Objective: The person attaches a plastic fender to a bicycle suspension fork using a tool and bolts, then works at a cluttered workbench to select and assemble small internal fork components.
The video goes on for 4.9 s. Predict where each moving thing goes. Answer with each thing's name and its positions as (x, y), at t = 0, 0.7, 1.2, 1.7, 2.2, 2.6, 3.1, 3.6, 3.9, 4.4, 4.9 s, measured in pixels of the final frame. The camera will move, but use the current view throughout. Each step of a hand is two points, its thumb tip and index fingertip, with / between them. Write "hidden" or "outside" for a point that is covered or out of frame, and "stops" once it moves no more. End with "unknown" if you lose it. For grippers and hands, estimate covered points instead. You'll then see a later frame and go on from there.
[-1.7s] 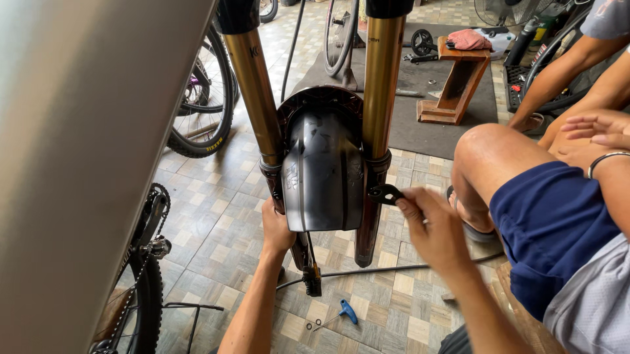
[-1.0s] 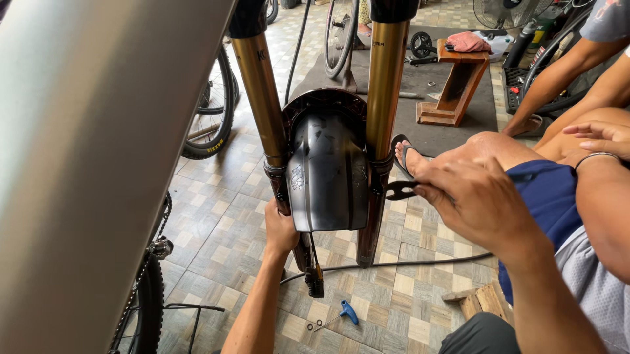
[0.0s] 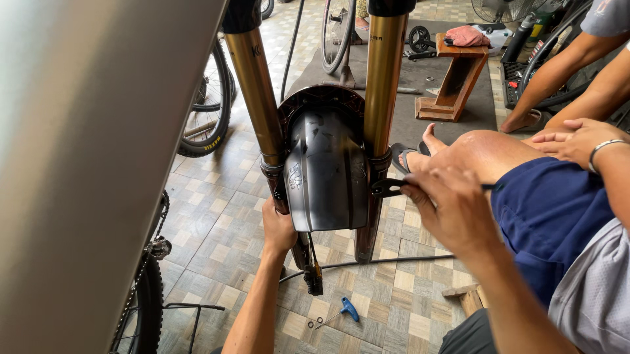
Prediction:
black wrench with teal handle: (438, 187) (455, 178) (454, 144) (446, 192) (451, 182) (449, 188) (445, 188) (440, 186) (437, 188) (431, 192) (429, 193)
right hand: (401, 192)/(408, 183) (418, 187)/(423, 175) (420, 167)/(414, 167) (404, 191)/(414, 181) (406, 191)/(415, 176) (400, 193)/(421, 189) (396, 191)/(424, 191) (392, 188)/(418, 191) (393, 188)/(410, 186) (392, 186)/(406, 186) (391, 187)/(405, 189)

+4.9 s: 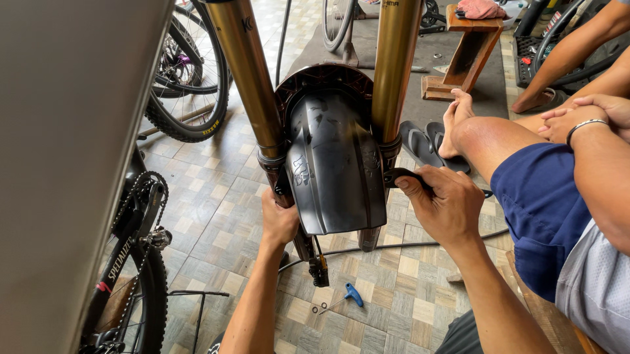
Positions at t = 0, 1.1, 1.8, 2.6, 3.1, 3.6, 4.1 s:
black wrench with teal handle: (437, 186) (361, 225) (350, 183) (358, 202) (355, 181) (345, 215) (348, 181)
gold suspension fork with black fender: (333, 159) (342, 155) stops
left hand: (309, 193)/(307, 192) (309, 191)/(302, 193) (307, 197)/(299, 181) (307, 194)/(298, 183) (308, 197)/(302, 184) (307, 197)/(300, 184) (306, 198)/(296, 179)
right hand: (396, 178)/(411, 180) (326, 217)/(338, 203) (301, 194)/(319, 177) (311, 205)/(334, 190) (303, 199)/(321, 184) (313, 208)/(325, 198) (293, 197)/(308, 165)

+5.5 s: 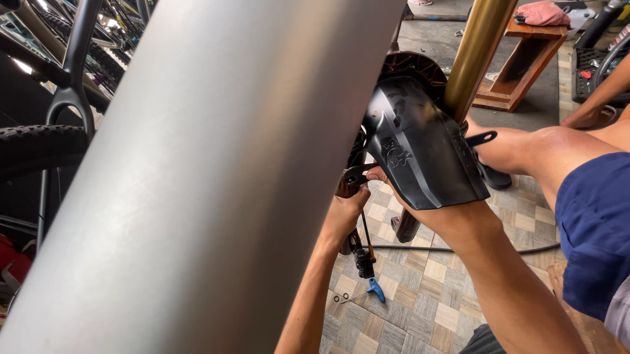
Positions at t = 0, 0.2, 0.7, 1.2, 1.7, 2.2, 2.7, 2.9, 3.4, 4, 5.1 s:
black wrench with teal handle: (420, 157) (416, 170) (392, 205) (421, 166) (397, 193) (421, 195) (421, 161) (404, 190) (420, 188) (397, 198) (419, 162)
left hand: (367, 187)/(362, 189) (367, 188)/(361, 191) (365, 188)/(351, 169) (365, 190)/(354, 174) (366, 191)/(362, 190) (366, 189)/(360, 193) (367, 189)/(362, 193) (367, 189)/(362, 188) (366, 187)/(357, 175) (367, 187)/(361, 178) (367, 188)/(361, 181)
right hand: (372, 176)/(385, 152) (369, 180)/(386, 169) (361, 196)/(367, 196) (371, 179)/(383, 163) (364, 188)/(376, 181) (375, 192)/(396, 185) (383, 174)/(390, 151) (368, 184)/(380, 179) (371, 190)/(392, 176) (364, 187)/(376, 181) (371, 179)/(387, 159)

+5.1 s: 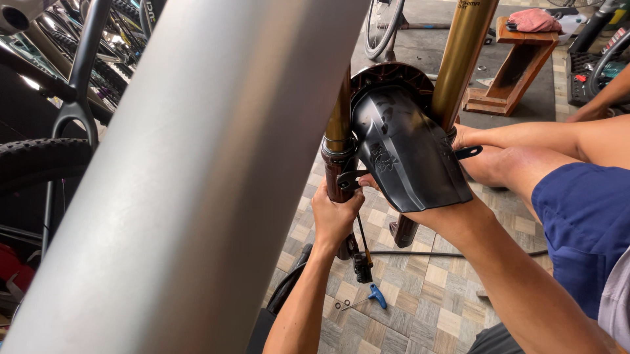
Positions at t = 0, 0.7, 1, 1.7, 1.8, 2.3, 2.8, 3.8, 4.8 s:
black wrench with teal handle: (409, 165) (406, 174) (397, 189) (382, 203) (382, 203) (379, 202) (379, 203) (415, 161) (412, 164)
right hand: (362, 183)/(378, 162) (359, 183)/(379, 177) (360, 188)/(375, 181) (357, 191)/(366, 186) (356, 192)/(366, 186) (355, 192)/(363, 186) (355, 193)/(364, 187) (361, 178)/(372, 159) (357, 181)/(376, 172)

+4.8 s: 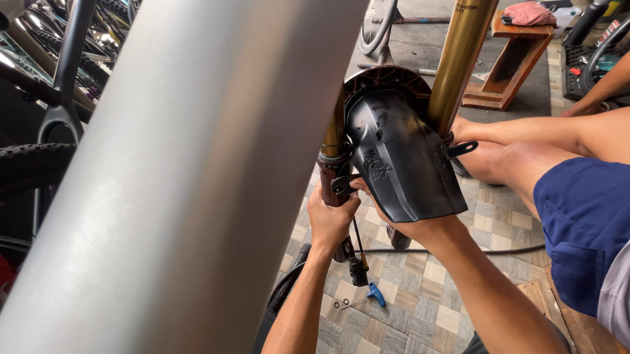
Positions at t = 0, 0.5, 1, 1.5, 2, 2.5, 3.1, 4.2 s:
black wrench with teal handle: (405, 166) (406, 169) (406, 174) (404, 175) (403, 177) (401, 175) (416, 240) hidden
gold suspension fork with black fender: (390, 156) (389, 158) (390, 157) (390, 157) (390, 158) (389, 156) (382, 154) (365, 157)
left hand: (355, 195)/(350, 184) (354, 194)/(349, 183) (356, 195)/(348, 185) (355, 195)/(348, 186) (356, 195)/(348, 185) (356, 194)/(348, 181) (354, 190)/(345, 186) (295, 176)/(307, 162)
right hand: (351, 185)/(369, 175) (355, 186)/(367, 182) (354, 185)/(371, 180) (354, 183)/(371, 184) (353, 184)/(370, 186) (354, 184)/(371, 185) (377, 258)/(382, 253) (450, 143)/(435, 142)

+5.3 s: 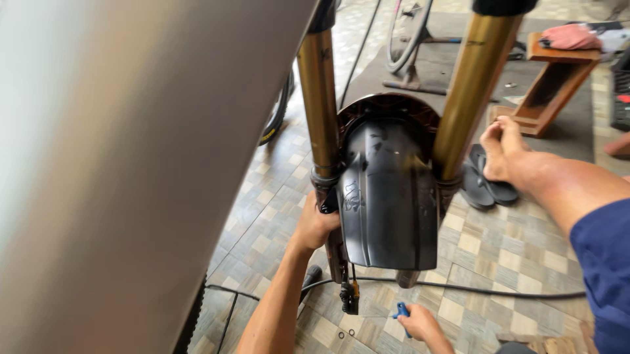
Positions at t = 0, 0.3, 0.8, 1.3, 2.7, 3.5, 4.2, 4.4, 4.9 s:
blue T-handle hex key: (401, 314) (497, 276) (498, 182) (480, 165) (503, 157) (510, 154) (499, 155) (501, 141) (509, 133)
gold suspension fork with black fender: (386, 190) (394, 177) (397, 178) (401, 178) (398, 174) (398, 174) (399, 173) (396, 174) (391, 176)
left hand: (347, 215)/(348, 202) (360, 205)/(353, 208) (364, 209)/(356, 208) (367, 209)/(357, 209) (365, 208)/(354, 208) (366, 207)/(356, 208) (365, 209)/(357, 206) (363, 209)/(355, 205) (363, 203)/(354, 210)
right hand: (511, 107)/(507, 111) (489, 281)/(504, 268) (517, 196)/(523, 159) (490, 180)/(489, 147) (499, 128)/(514, 85) (476, 158)/(539, 74) (495, 169)/(525, 118) (486, 160)/(521, 106) (478, 138)/(498, 85)

